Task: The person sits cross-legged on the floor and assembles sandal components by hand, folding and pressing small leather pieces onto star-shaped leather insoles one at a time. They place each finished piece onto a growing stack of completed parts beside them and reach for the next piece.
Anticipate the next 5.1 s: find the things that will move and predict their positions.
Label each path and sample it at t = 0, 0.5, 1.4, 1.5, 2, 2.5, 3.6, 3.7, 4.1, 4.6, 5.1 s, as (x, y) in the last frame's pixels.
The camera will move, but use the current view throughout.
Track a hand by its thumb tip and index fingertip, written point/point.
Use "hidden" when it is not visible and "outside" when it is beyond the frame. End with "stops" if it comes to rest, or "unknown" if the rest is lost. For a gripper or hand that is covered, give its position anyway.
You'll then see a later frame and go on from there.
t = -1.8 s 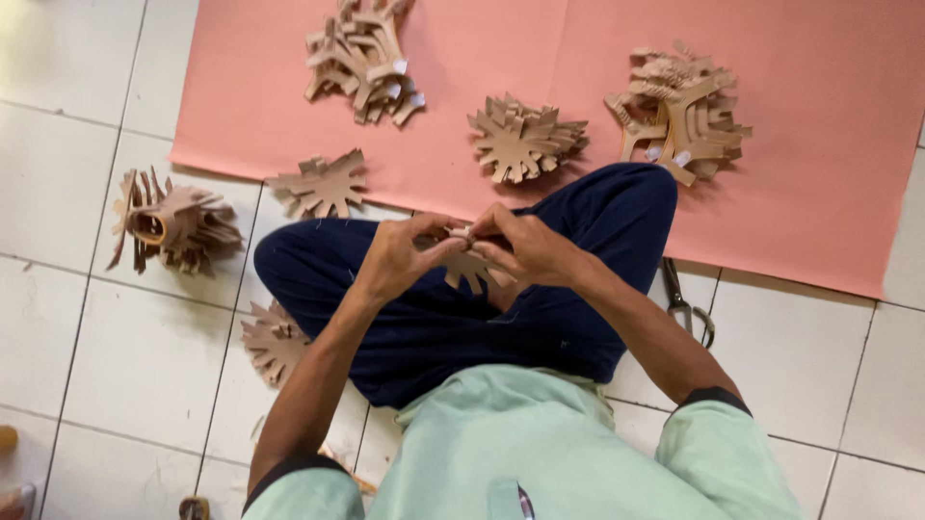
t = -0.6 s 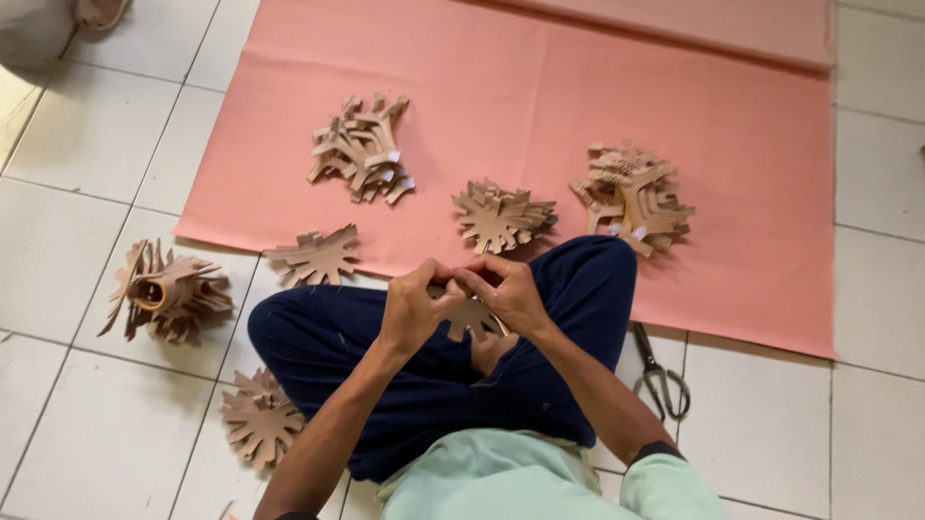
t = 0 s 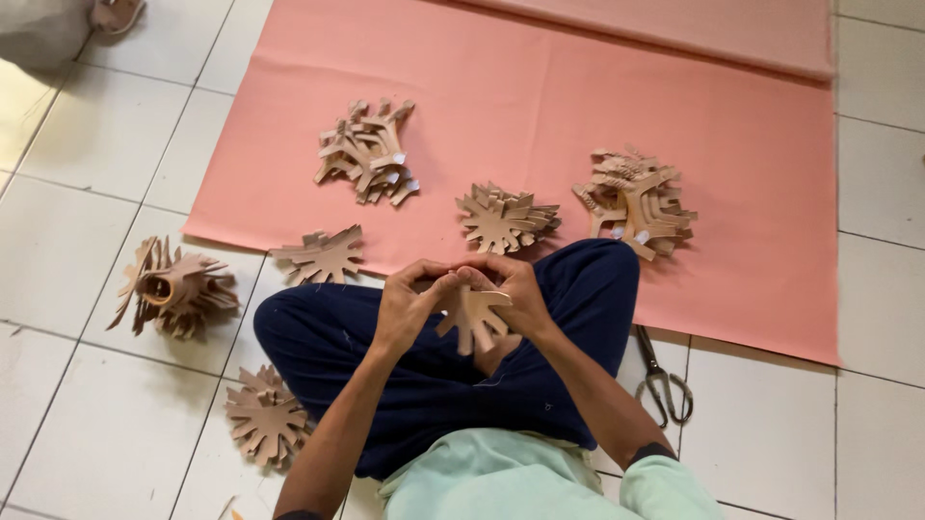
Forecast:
tan star-shaped leather piece with strap: (474, 312) (462, 320) (448, 308) (453, 303) (469, 318) (464, 313) (472, 274) (477, 279) (462, 270) (480, 303) (481, 287)
left hand: (451, 279)/(454, 274) (423, 270)/(426, 266) (433, 275)/(428, 259) (441, 281)/(437, 265) (461, 286)/(448, 261) (555, 476)/(575, 477) (483, 228)/(455, 190) (473, 245)/(457, 215) (424, 241)/(445, 240) (463, 277)/(467, 261) (423, 251)/(437, 245)
right hand: (465, 273)/(459, 268) (463, 287)/(466, 287) (460, 279)/(447, 260) (461, 279)/(450, 262) (477, 293)/(462, 267) (485, 295)/(476, 279) (496, 268)/(490, 244) (498, 263)/(489, 239) (479, 249)/(473, 238) (487, 262)/(484, 270) (485, 256)/(478, 244)

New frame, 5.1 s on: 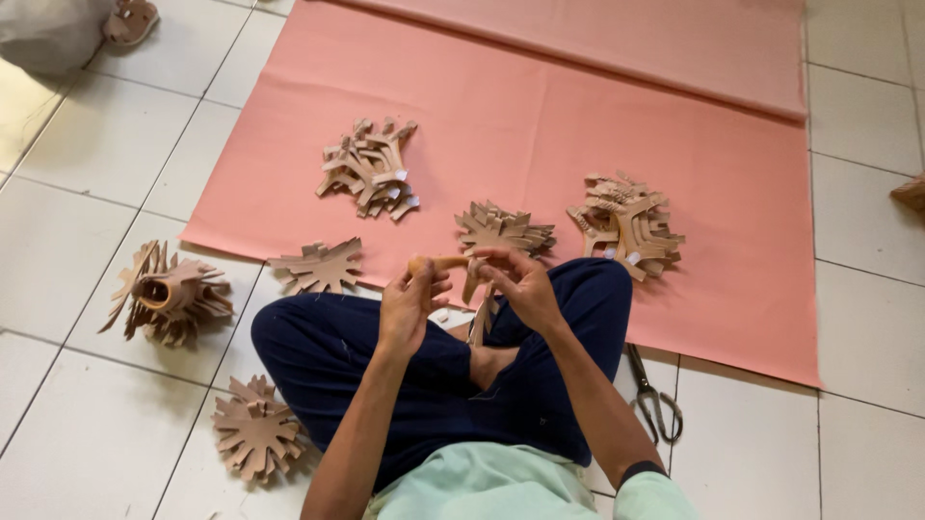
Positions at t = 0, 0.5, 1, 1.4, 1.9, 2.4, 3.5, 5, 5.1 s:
tan star-shaped leather piece with strap: (480, 300) (467, 302) (462, 313) (445, 243) (412, 270) (269, 281) (143, 286) stops
tan Y-shaped leather strap: hidden hidden hidden hidden hidden hidden (354, 168) (445, 287) (448, 277)
left hand: (424, 263)/(437, 258) (444, 270)/(429, 242) (448, 284)/(435, 252) (446, 293)/(410, 267) (426, 293)/(419, 281) (270, 293)/(266, 281) (369, 173)/(366, 166) (428, 261)/(425, 249) (432, 263)/(430, 254)
right hand: (485, 269)/(478, 258) (474, 276)/(475, 265) (464, 279)/(471, 268) (466, 261)/(460, 240) (439, 291)/(428, 268) (376, 294)/(366, 270) (447, 282)/(440, 275) (453, 308)/(454, 293) (448, 294)/(447, 267)

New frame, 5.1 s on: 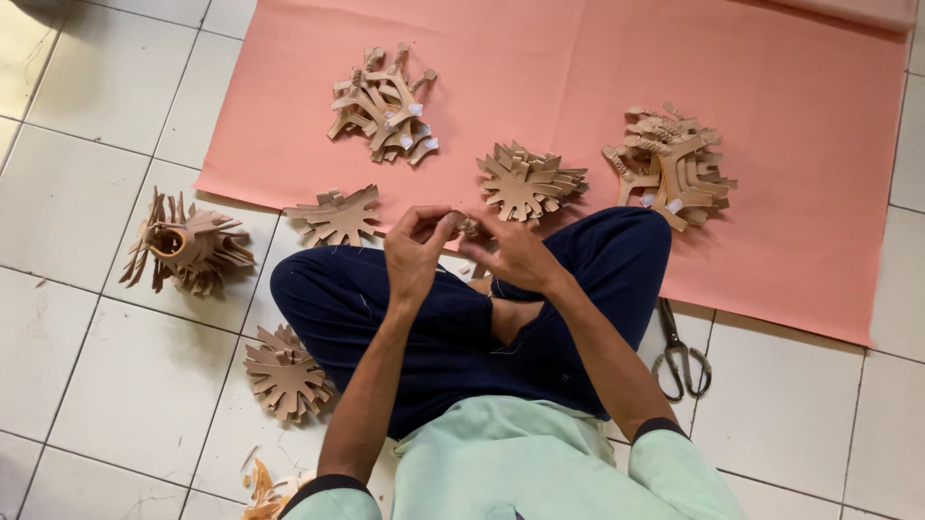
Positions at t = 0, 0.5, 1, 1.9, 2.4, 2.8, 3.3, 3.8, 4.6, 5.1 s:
tan Y-shaped leather strap: (468, 231) (456, 249) (563, 279) (504, 287) (522, 322) (527, 310) (541, 283) (477, 245) (478, 254) (526, 313)
tan star-shaped leather piece: (522, 182) (522, 182) (525, 182) (476, 274) (483, 296) (481, 288) (476, 268) (472, 282) (466, 281) (479, 296)
left hand: (451, 216)/(449, 207) (454, 247)/(452, 233) (536, 166)/(518, 134) (461, 247)/(461, 226) (465, 266)/(472, 254) (468, 254)/(468, 238) (469, 239)/(466, 227) (468, 253)/(469, 237) (461, 255)/(469, 244) (460, 262)/(460, 256)
right hand: (468, 249)/(467, 220) (459, 256)/(459, 245) (570, 247)/(566, 243) (488, 241)/(480, 240) (490, 266)/(482, 270) (490, 254)/(483, 259) (488, 238)/(482, 238) (484, 259)/(486, 244) (472, 266)/(465, 241) (482, 266)/(480, 260)

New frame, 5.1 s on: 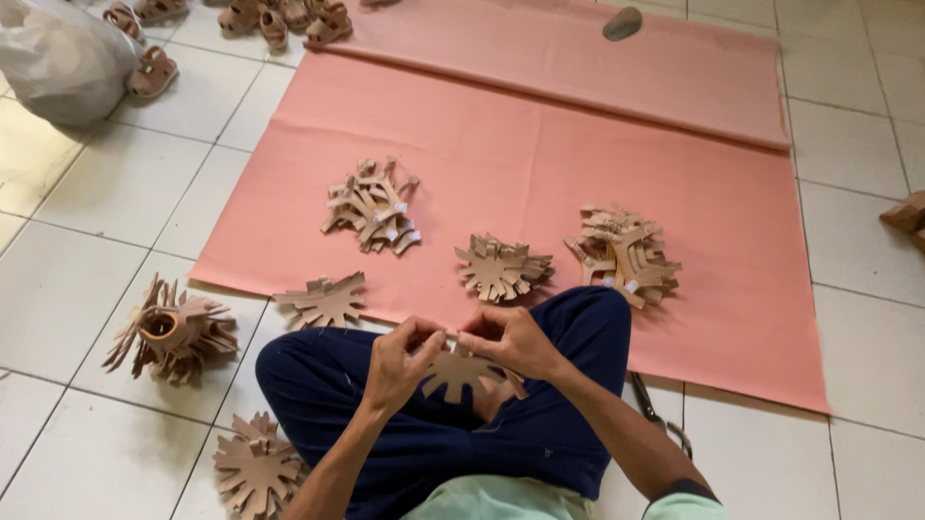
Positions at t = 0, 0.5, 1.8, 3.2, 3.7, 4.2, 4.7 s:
tan Y-shaped leather strap: (506, 383) (452, 316) (464, 300) (177, 304) (163, 311) (158, 324) (158, 324)
tan star-shaped leather piece: (461, 370) (457, 346) (469, 343) (124, 283) (135, 312) stops
tan Y-shaped leather strap: hidden hidden hidden hidden hidden (368, 199) (434, 191)
left hand: (443, 335)/(442, 330) (437, 307)/(438, 307) (458, 314)/(446, 281) (158, 306)/(160, 302) (168, 298)/(157, 307) (383, 206)/(377, 197) (426, 233)/(426, 231)
right hand: (463, 338)/(461, 334) (460, 325)/(461, 311) (473, 308)/(477, 304) (429, 347)/(421, 330) (430, 341)/(423, 335) (456, 313)/(449, 310) (461, 287)/(476, 266)

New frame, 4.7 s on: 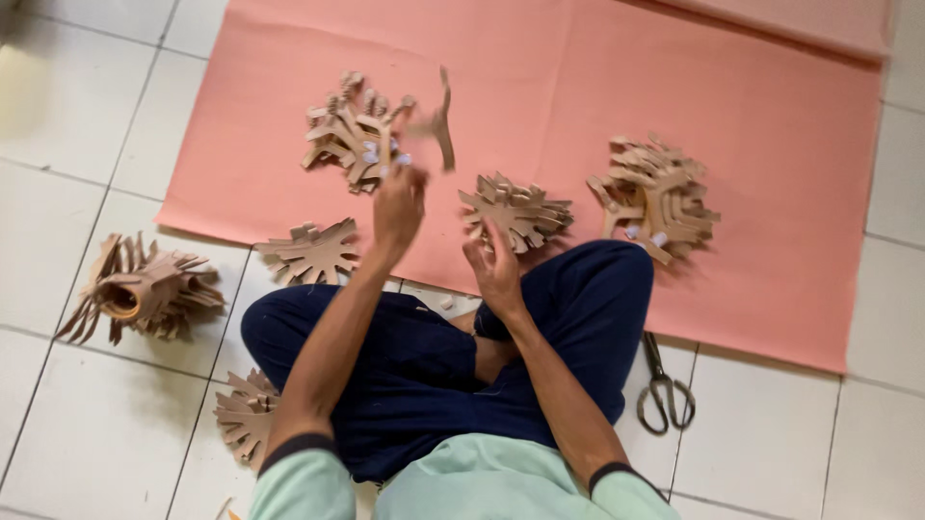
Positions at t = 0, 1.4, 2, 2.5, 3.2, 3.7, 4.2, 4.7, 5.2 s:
tan Y-shaped leather strap: (434, 126) (449, 320) (517, 293) (494, 280) (553, 345) (559, 321) (532, 367) (528, 355) (487, 333)
tan star-shaped leather piece: (507, 212) (507, 212) (507, 212) (507, 212) (508, 212) (486, 300) (478, 347) (477, 331) (472, 333)
left hand: (424, 179)/(424, 177) (442, 318)/(442, 299) (484, 290)/(485, 287) (490, 288)/(491, 264) (511, 205)/(502, 180) (471, 272)/(475, 250) (462, 319)/(478, 302) (467, 312)/(461, 295) (464, 318)/(461, 299)
right hand: (465, 244)/(483, 217) (451, 324)/(449, 310) (493, 301)/(506, 276) (497, 291)/(498, 276) (565, 306)/(559, 301) (555, 268)/(548, 270) (492, 310)/(490, 314) (484, 307)/(485, 305) (478, 328)/(481, 311)

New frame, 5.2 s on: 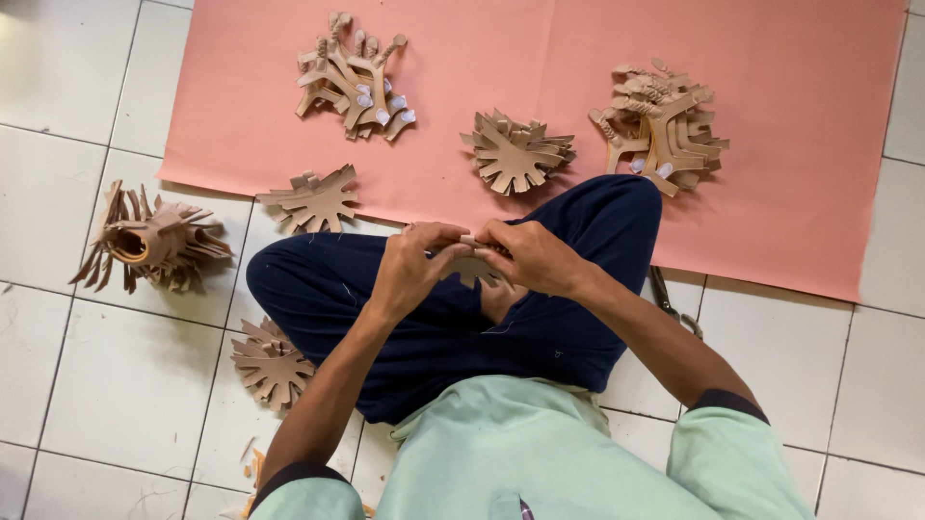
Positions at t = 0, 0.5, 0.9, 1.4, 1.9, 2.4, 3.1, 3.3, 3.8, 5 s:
tan Y-shaped leather strap: (488, 263) (490, 283) (499, 285) (497, 294) (500, 290) (505, 291) (497, 285) (498, 288) (510, 286) (482, 221)
tan star-shaped leather piece: (474, 266) (468, 279) (471, 273) (475, 283) (477, 286) (479, 295) (462, 285) (463, 284) (472, 281) (470, 261)
left hand: (464, 248)/(462, 230) (463, 255)/(464, 234) (453, 244)/(458, 233) (460, 246)/(451, 235) (461, 246)/(456, 237) (467, 261)/(456, 250) (450, 244)/(452, 231) (445, 240)/(445, 229) (458, 243)/(458, 227) (444, 213)/(445, 209)
right hand: (480, 257)/(482, 241) (481, 258)/(488, 243) (479, 249)/(491, 229) (472, 259)/(464, 229) (476, 244)/(474, 241) (469, 255)/(472, 248) (466, 260)/(459, 231) (467, 265)/(457, 233) (467, 256)/(468, 230) (462, 231)/(464, 214)

